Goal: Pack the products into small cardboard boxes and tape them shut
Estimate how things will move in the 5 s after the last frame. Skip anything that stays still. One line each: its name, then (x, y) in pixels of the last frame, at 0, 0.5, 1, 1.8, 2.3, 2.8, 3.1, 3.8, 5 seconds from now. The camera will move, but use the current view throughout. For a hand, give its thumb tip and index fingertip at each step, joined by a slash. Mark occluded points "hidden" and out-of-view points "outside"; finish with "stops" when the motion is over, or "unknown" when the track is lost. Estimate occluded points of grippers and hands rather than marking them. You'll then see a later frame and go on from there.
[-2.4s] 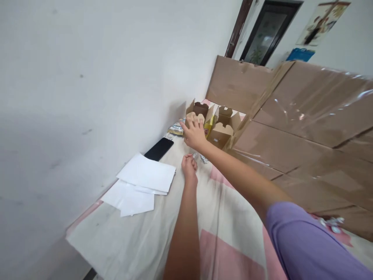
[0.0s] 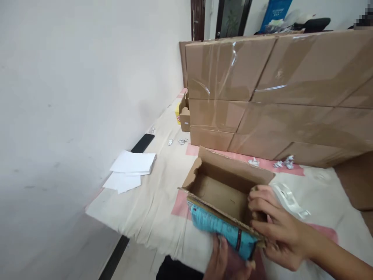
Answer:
small cardboard box: (224, 194) (239, 203) (243, 213) (234, 208) (221, 202) (222, 201) (223, 198) (208, 200) (208, 200)
blue and yellow snack bag: (221, 230) (249, 269) (237, 172) (241, 217) hidden hidden hidden (219, 196) (219, 196)
left hand: (238, 276)/(238, 254) (238, 271)/(234, 250) (246, 191)/(229, 176) (229, 215)/(230, 205) (193, 207)/(177, 180) (194, 199)/(204, 194) (199, 199)/(208, 193) unknown
right hand: (262, 237)/(251, 230) (311, 250)/(291, 231) (292, 233)/(287, 227) (291, 240)/(296, 225) (260, 226)/(262, 196) (263, 230)/(253, 204) (266, 217)/(251, 199) (307, 190)/(298, 207) (310, 223)/(324, 243)

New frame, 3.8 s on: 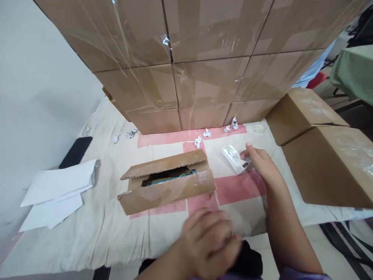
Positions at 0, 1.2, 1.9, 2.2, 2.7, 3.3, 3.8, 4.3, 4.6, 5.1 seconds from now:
right hand: (246, 143)/(242, 160) (249, 169)/(259, 181) (244, 168)/(258, 177) (244, 168)/(256, 177) (249, 170)/(261, 179) (247, 169)/(260, 179) (246, 170)/(258, 176) (254, 171)/(261, 178) (247, 171)/(260, 177) (246, 171)/(257, 177)

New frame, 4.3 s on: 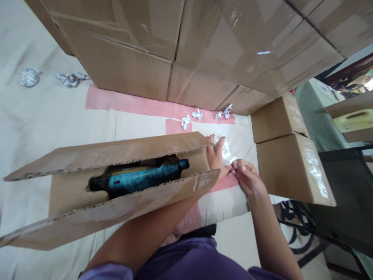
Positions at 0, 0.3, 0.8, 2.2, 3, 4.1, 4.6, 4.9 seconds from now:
small cardboard box: (121, 188) (121, 188) (121, 188) (121, 188) (121, 188) (148, 174) (157, 173) (153, 174)
piece of clear tape: hidden hidden hidden (239, 166) (297, 238) (191, 160) (211, 181) (198, 166)
left hand: (229, 162)/(224, 139) (229, 162)/(224, 139) (228, 162)/(224, 139) (237, 166)/(236, 165) (305, 240)/(288, 242) (195, 160)/(183, 161) (226, 172)/(208, 172) (208, 162)/(194, 161)
right hand: (241, 166)/(242, 172) (232, 164)/(241, 171) (232, 165)/(239, 170) (242, 174)/(244, 178) unknown

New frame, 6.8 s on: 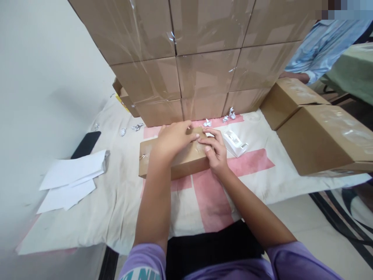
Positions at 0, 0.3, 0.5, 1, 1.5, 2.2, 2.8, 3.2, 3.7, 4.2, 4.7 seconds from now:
small cardboard box: (178, 158) (176, 156) (177, 155) (177, 151) (175, 152) (173, 153) (175, 149) (178, 150) (166, 159) (160, 161) (159, 163)
crumpled white paper scrap: (207, 123) (207, 123) (207, 123) (207, 123) (203, 123) (194, 122) (191, 129) (205, 105) (202, 117) hidden hidden
left hand: (197, 133)/(192, 135) (195, 132)/(193, 134) (191, 129)/(193, 134) (184, 124)/(187, 131) (185, 125)/(188, 132) (188, 118)/(187, 116) (185, 121)/(187, 130) (184, 128)/(181, 143) (174, 134)/(169, 146) (165, 134)/(161, 145) (165, 136)/(162, 146)
right hand: (206, 146)/(199, 143) (219, 153)/(206, 156) (229, 133)/(220, 137) (213, 125)/(207, 122) (207, 125)/(205, 125) (192, 111)/(192, 112) (192, 127)/(192, 129) (210, 108)/(207, 109) (210, 117)/(204, 117) (204, 126)/(201, 128) (200, 130)/(196, 131)

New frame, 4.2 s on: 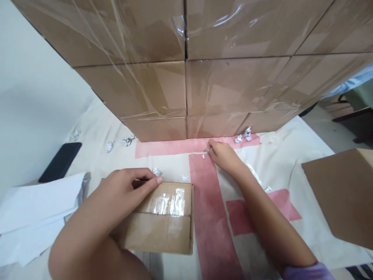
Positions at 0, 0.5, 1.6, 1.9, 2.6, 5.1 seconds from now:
small cardboard box: (152, 218) (148, 227) (152, 217) (148, 210) (149, 210) (154, 200)
small white paper label: hidden hidden (192, 153) (184, 173) (181, 175) hidden
left hand: (160, 179)/(155, 188) (159, 187)/(156, 194) (160, 175)/(157, 178) (183, 182)/(183, 179) (177, 174)/(178, 185) (71, 157)/(38, 161)
right hand: (212, 150)/(208, 151) (207, 154)/(201, 154) (189, 155)/(200, 162) (181, 173)/(193, 175) (185, 176)/(182, 180) unknown

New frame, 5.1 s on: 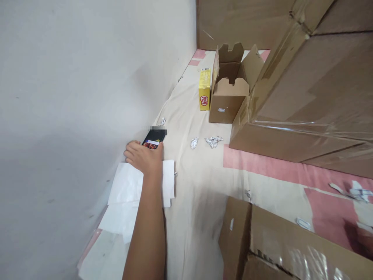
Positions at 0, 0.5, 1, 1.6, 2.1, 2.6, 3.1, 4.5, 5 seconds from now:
small cardboard box: (291, 247) (291, 247) (291, 247) (291, 247) (291, 247) (286, 258) (296, 266) (300, 273) (299, 273)
small white paper label: hidden hidden (364, 229) (363, 226) (371, 265) hidden hidden hidden hidden
left hand: (159, 145)/(140, 142) (159, 145)/(141, 141) (162, 145)/(151, 143) (163, 154)/(162, 152) (162, 143)/(155, 140) (269, 260)/(241, 200) (299, 275)/(257, 211) outside/(257, 213) (297, 279)/(257, 212)

